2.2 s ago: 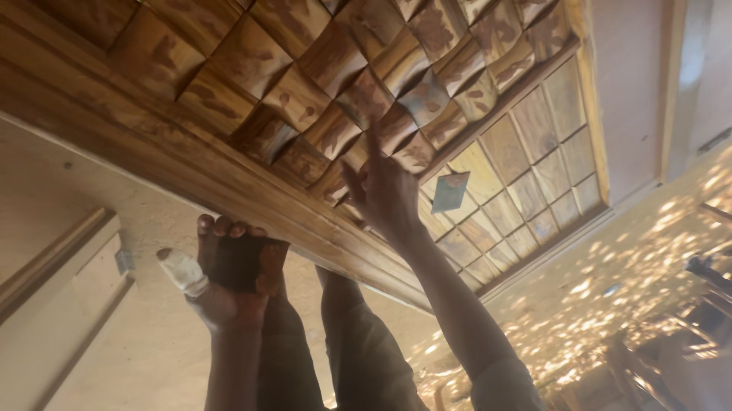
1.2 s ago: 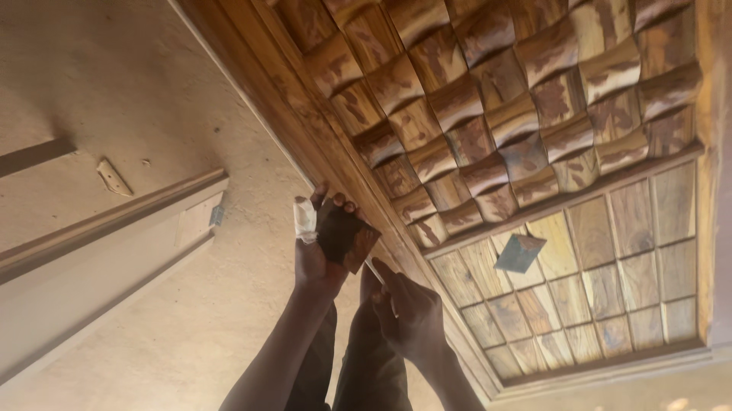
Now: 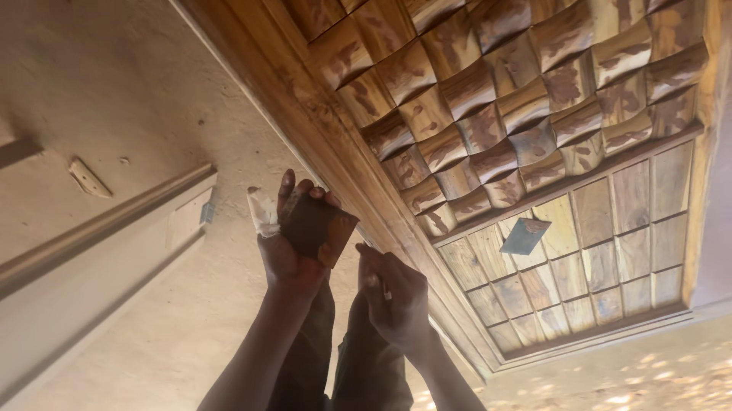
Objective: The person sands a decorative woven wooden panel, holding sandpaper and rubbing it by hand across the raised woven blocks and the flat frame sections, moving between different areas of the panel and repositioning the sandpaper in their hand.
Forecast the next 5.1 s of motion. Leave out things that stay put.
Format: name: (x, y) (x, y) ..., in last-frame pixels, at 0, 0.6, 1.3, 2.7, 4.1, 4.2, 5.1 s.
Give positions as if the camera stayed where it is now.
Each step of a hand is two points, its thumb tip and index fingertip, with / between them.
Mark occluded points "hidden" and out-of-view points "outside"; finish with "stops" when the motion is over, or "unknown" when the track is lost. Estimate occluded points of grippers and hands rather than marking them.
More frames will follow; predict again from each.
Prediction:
dark metal scraper plate with brown putty: (319, 231) (306, 241) (298, 147) (301, 148) outside outside outside
left hand: (253, 196)/(293, 177) (239, 205)/(283, 189) (250, 108)/(268, 97) (218, 103)/(264, 85) outside outside outside
right hand: (371, 269)/(363, 246) (402, 66)/(431, 23) (343, 171)/(338, 131) (440, 71)/(410, 22) (314, 47)/(350, 30) (281, 35)/outside (387, 5)/(453, 30)

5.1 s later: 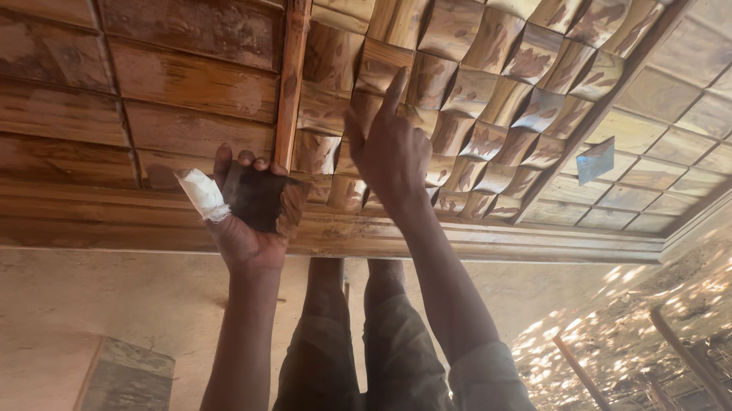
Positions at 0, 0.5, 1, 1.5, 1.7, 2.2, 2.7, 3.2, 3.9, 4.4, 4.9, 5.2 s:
dark metal scraper plate with brown putty: (264, 201) (277, 201) (289, 201) (280, 177) (282, 169) (288, 182) (284, 179) (293, 195) (384, 264) (400, 165) (302, 251) (332, 326)
left hand: (191, 177)/(224, 149) (203, 177)/(237, 147) (224, 182)/(254, 152) (199, 157)/(230, 129) (214, 147)/(231, 123) (202, 169)/(240, 137) (201, 167)/(235, 134) (221, 179)/(254, 168) (334, 247)/(365, 224) (398, 147)/(404, 127) (250, 239)/(272, 211) (292, 304)/(320, 289)
right hand: (345, 115)/(402, 77) (340, 116)/(384, 69) (353, 117)/(383, 71) (349, 204)/(333, 170) (368, 87)/(401, 27) (364, 89)/(370, 56) (382, 70)/(389, 28) (397, 42)/outside (413, 200)/(429, 157) (380, 333)/(378, 286) (375, 398)/(358, 353) (493, 244)/(504, 233)

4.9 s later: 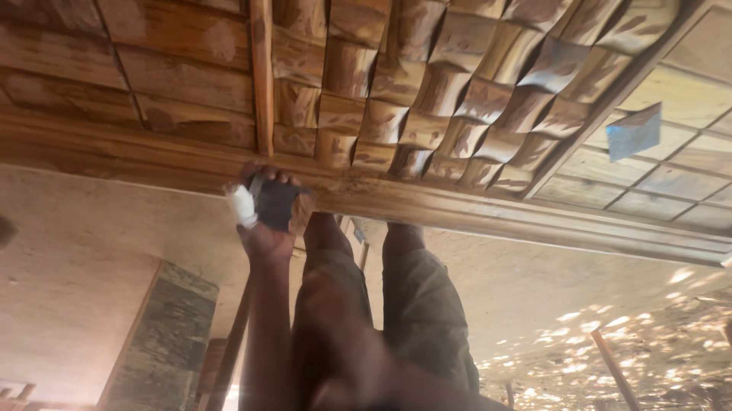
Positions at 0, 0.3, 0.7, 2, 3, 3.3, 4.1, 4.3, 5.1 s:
dark metal scraper plate with brown putty: (281, 204) (310, 279) (301, 288) (330, 282) (330, 279) (326, 280) (357, 258) (365, 255) (386, 237)
left hand: (229, 187)/(254, 163) (273, 253)/(303, 243) (286, 246)/(307, 242) (317, 248)/(338, 244) (312, 246)/(335, 241) (305, 250)/(332, 241) (352, 232)/(370, 230) (361, 226)/(378, 227) (393, 207)/(412, 214)
right hand: (326, 348)/(318, 305) (501, 221)/(519, 211) (503, 235)/(531, 228) (469, 164)/(493, 152) (455, 166)/(476, 150) (467, 196)/(491, 187) (479, 194)/(518, 196) (485, 199)/(519, 196) (496, 192)/(531, 177)

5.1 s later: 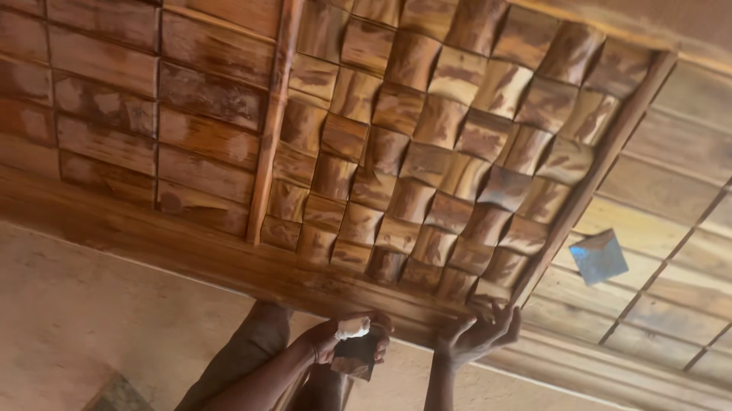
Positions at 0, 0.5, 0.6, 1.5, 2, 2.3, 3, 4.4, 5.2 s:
dark metal scraper plate with brown putty: (356, 354) (339, 334) (332, 326) outside outside outside outside (510, 338) (504, 332)
blue-grey metal scraper with putty-tipped corner: (598, 257) (598, 257) (598, 257) (598, 257) (598, 257) (598, 257) (598, 257) (598, 257) (680, 181)
left hand: (367, 317)/(387, 330) (337, 294)/(356, 296) (325, 282)/(343, 284) outside outside outside outside (438, 284)/(489, 273) (463, 272)/(490, 271)
right hand: (474, 312)/(511, 299) (475, 307)/(507, 292) (474, 306)/(509, 293) outside outside outside unknown

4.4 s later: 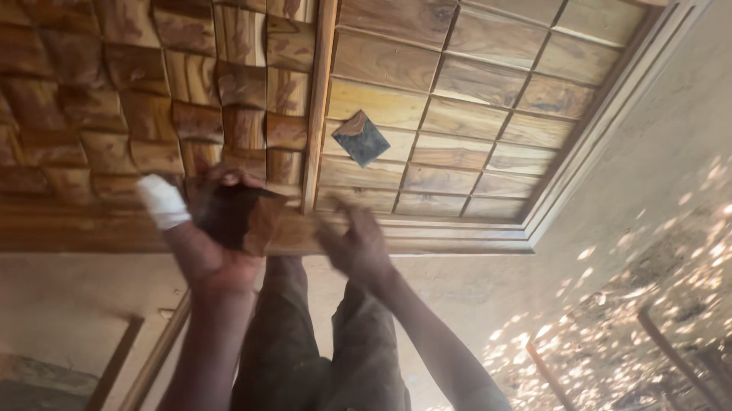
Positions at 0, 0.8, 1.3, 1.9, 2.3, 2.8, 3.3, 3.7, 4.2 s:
dark metal scraper plate with brown putty: (245, 219) (253, 216) (264, 218) (281, 200) (262, 224) (258, 224) (261, 225) (262, 228) (260, 233)
blue-grey metal scraper with putty-tipped corner: (360, 138) (387, 45) (355, 27) outside (389, 13) (378, 31) (372, 47) (372, 53) outside
left hand: (148, 187)/(205, 166) (204, 171)/(235, 164) (212, 178)/(247, 171) (238, 164)/(264, 159) (207, 189)/(241, 178) (203, 186)/(233, 175) (206, 188)/(238, 178) (210, 194)/(241, 184) (207, 198)/(239, 188)
right hand: (322, 231)/(314, 206) (393, 68)/(392, 63) (361, 28)/(354, 5) (392, 37)/outside (410, 34)/outside (399, 31)/outside (389, 56)/(357, 20) (388, 68)/(361, 37) outside

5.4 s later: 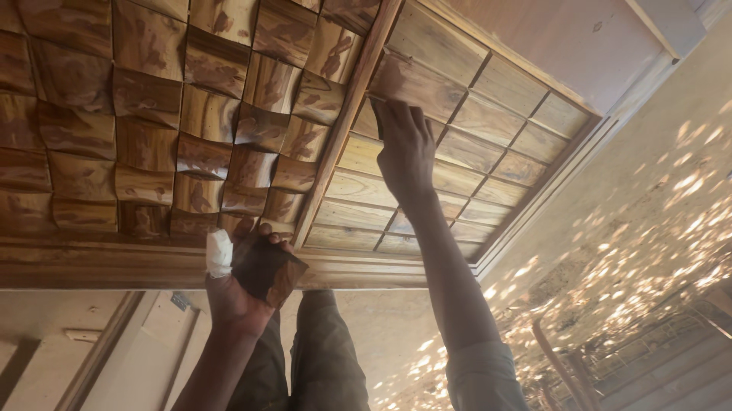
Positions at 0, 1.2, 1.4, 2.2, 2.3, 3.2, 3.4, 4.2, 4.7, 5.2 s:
dark metal scraper plate with brown putty: (270, 272) (345, 178) (349, 184) (348, 193) (349, 195) (351, 206) (351, 211) (355, 259) (358, 287) (358, 279)
blue-grey metal scraper with putty-tipped corner: (380, 115) (268, 362) (286, 315) (301, 309) (292, 317) (238, 388) (278, 341) (383, 224) (427, 176) (434, 134)
left hand: (218, 233)/(248, 221) (351, 133)/(362, 114) (353, 138)/(363, 122) (348, 159)/(356, 138) (349, 160)/(357, 139) (352, 170)/(359, 151) (355, 173)/(360, 154) (260, 259)/(283, 242) (344, 265)/(366, 263) (342, 262)/(364, 259)
right hand: (394, 125)/(379, 102) (287, 370)/(279, 353) (300, 331)/(294, 317) (315, 319)/(308, 310) (308, 330)/(300, 322) (260, 409)/(243, 402) (284, 364)/(265, 343) (367, 312)/(363, 283) (426, 189)/(426, 168) (442, 160)/(438, 123)

